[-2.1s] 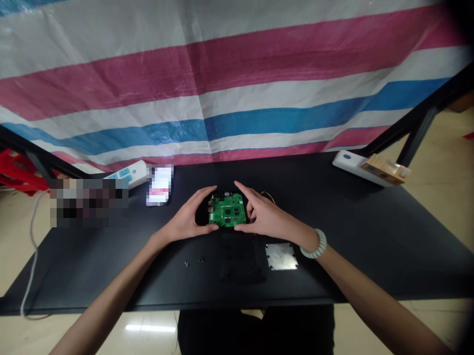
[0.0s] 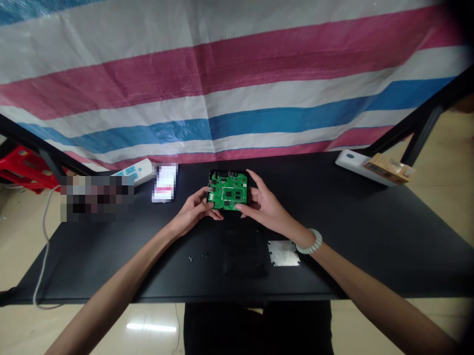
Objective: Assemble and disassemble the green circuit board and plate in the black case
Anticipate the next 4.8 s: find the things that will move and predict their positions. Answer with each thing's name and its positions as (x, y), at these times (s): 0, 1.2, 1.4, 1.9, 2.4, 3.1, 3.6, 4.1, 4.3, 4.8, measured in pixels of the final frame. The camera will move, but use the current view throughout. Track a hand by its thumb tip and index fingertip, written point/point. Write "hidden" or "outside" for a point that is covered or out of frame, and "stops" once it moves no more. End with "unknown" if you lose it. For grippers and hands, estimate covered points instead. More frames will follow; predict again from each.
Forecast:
green circuit board in black case: (228, 190) (233, 193) (234, 193) (231, 193) (226, 192) (226, 197) (229, 201) (229, 203) (229, 203) (231, 207)
right hand: (237, 207)/(247, 169) (237, 214)/(230, 215) (237, 212)/(232, 214) (233, 213)/(231, 214) (247, 193)/(252, 167) (243, 200)/(240, 179) (243, 199)/(239, 181) (245, 198)/(238, 184) (246, 196)/(240, 185) (247, 194)/(242, 197)

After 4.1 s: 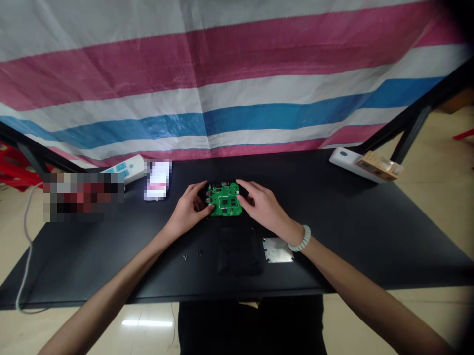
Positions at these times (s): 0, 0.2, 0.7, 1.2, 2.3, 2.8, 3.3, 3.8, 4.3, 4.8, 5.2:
silver metal plate: (278, 250) (278, 250) (278, 250) (278, 250) (277, 252) (279, 255) (227, 207) (227, 210) (230, 224) (240, 251) (237, 251)
left hand: (214, 206)/(210, 183) (214, 206)/(212, 184) (215, 207)/(215, 188) (211, 199)/(210, 182) (205, 194)/(204, 179) (205, 193)/(204, 178) (217, 216)/(218, 194) (219, 210)/(211, 221) (209, 203)/(215, 210) (202, 197)/(208, 204) (203, 198)/(209, 204)
right hand: (240, 195)/(233, 182) (242, 194)/(235, 182) (243, 192)/(237, 194) (264, 176)/(257, 179) (275, 258)/(274, 241) (275, 251)/(277, 242) (227, 201)/(221, 195) (226, 224)/(222, 199) (229, 233)/(225, 213) (241, 265)/(240, 244) (236, 265)/(238, 244)

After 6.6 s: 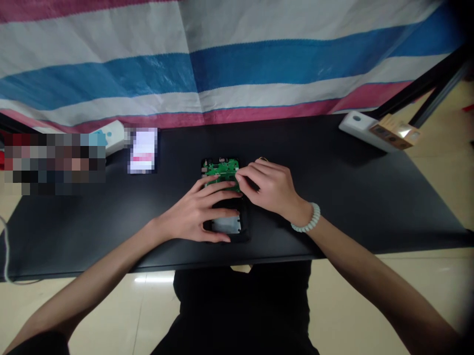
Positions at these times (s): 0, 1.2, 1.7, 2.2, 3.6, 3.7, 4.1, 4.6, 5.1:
black and yellow screwdriver: hidden hidden hidden hidden (243, 184) (237, 190) (226, 202) (226, 198) (251, 165)
small black screw: (195, 225) (195, 225) (195, 225) (195, 225) (195, 225) (195, 225) (195, 225) (195, 225) (215, 184)
left hand: (230, 239)/(240, 214) (226, 220)/(237, 211) (224, 214)/(236, 199) (194, 169)/(199, 178) (190, 161)/(193, 176) (190, 162)/(193, 176) (192, 163)/(193, 176) (194, 165)/(194, 178) (206, 186)/(215, 186)
right hand: (240, 175)/(238, 181) (258, 156)/(252, 163) (263, 149)/(260, 153) (259, 158)/(257, 151) (245, 160)/(255, 168) (238, 168)/(248, 174) (223, 190)/(227, 192) (226, 184)/(228, 186) (261, 144)/(261, 153)

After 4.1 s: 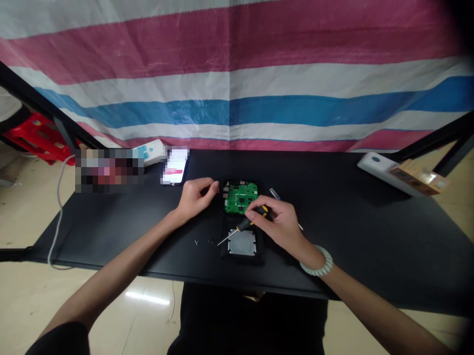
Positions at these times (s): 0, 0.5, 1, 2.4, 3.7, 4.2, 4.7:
black and yellow screwdriver: (246, 223) (246, 220) (272, 192) (265, 194) (265, 194) (267, 193) (264, 196)
small black screw: (213, 242) (213, 242) (237, 205) (226, 195) stops
left hand: (219, 183)/(216, 195) (220, 185)/(217, 196) (229, 205)/(237, 207) (228, 187)/(226, 197) stops
right hand: (245, 212)/(247, 214) (248, 206)/(249, 208) (283, 176)/(281, 182) (276, 188)/(276, 189) (277, 188)/(277, 189) (278, 189)/(279, 191) (275, 195)/(277, 195)

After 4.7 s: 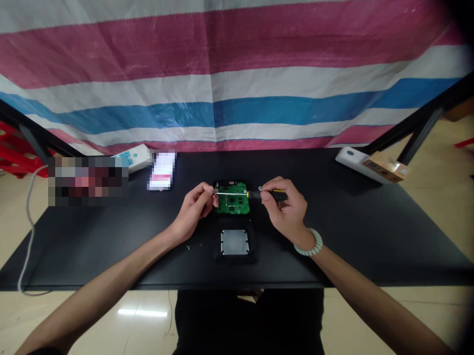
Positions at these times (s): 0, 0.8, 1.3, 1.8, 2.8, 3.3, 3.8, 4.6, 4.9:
black and yellow screwdriver: (252, 194) (251, 197) (254, 196) (272, 184) (269, 208) stops
small black screw: (216, 193) (215, 193) (217, 197) (231, 189) (248, 230) (247, 232) (247, 231) (248, 231) (243, 227)
left hand: (214, 187)/(213, 199) (215, 187)/(212, 200) (217, 191)/(213, 202) (212, 193)/(215, 195) (230, 235)/(243, 233) (231, 238)/(245, 234) (234, 238)/(243, 232) (234, 239)/(244, 234) (237, 235)/(246, 224)
right hand: (262, 192)/(264, 192) (258, 199)/(259, 195) (259, 197)/(263, 186) (284, 175)/(284, 176) (262, 194)/(268, 201) (258, 197)/(266, 203) (262, 195)/(267, 202) (262, 195)/(266, 201) (269, 191)/(269, 196)

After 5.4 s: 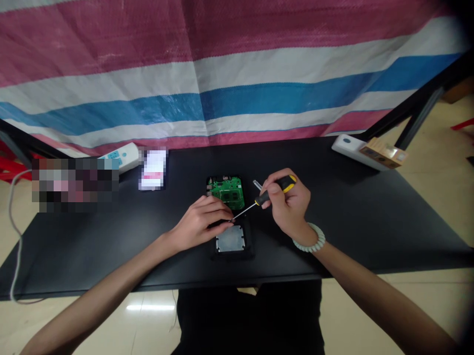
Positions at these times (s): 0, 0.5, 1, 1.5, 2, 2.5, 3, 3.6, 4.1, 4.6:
black and yellow screwdriver: (263, 198) (262, 200) (261, 206) (268, 200) (265, 206) (264, 207) (264, 208) (264, 208) (262, 208) (248, 210)
small black screw: (232, 221) (231, 220) (230, 222) (237, 219) (241, 227) (241, 228) (241, 228) (240, 228) (240, 228) hidden
left hand: (232, 225)/(235, 221) (232, 224)/(232, 223) (232, 224)/(233, 224) (231, 226)/(237, 217) (232, 235)/(237, 231) (232, 236)/(236, 233) (229, 238)/(240, 232) stops
right hand: (265, 183)/(266, 187) (264, 186)/(265, 189) (262, 200)/(261, 198) (273, 187)/(270, 190) (261, 193)/(262, 198) (259, 195)/(262, 201) (259, 196)/(262, 201) (260, 196)/(262, 200) (255, 199)/(260, 204) (233, 208)/(242, 209)

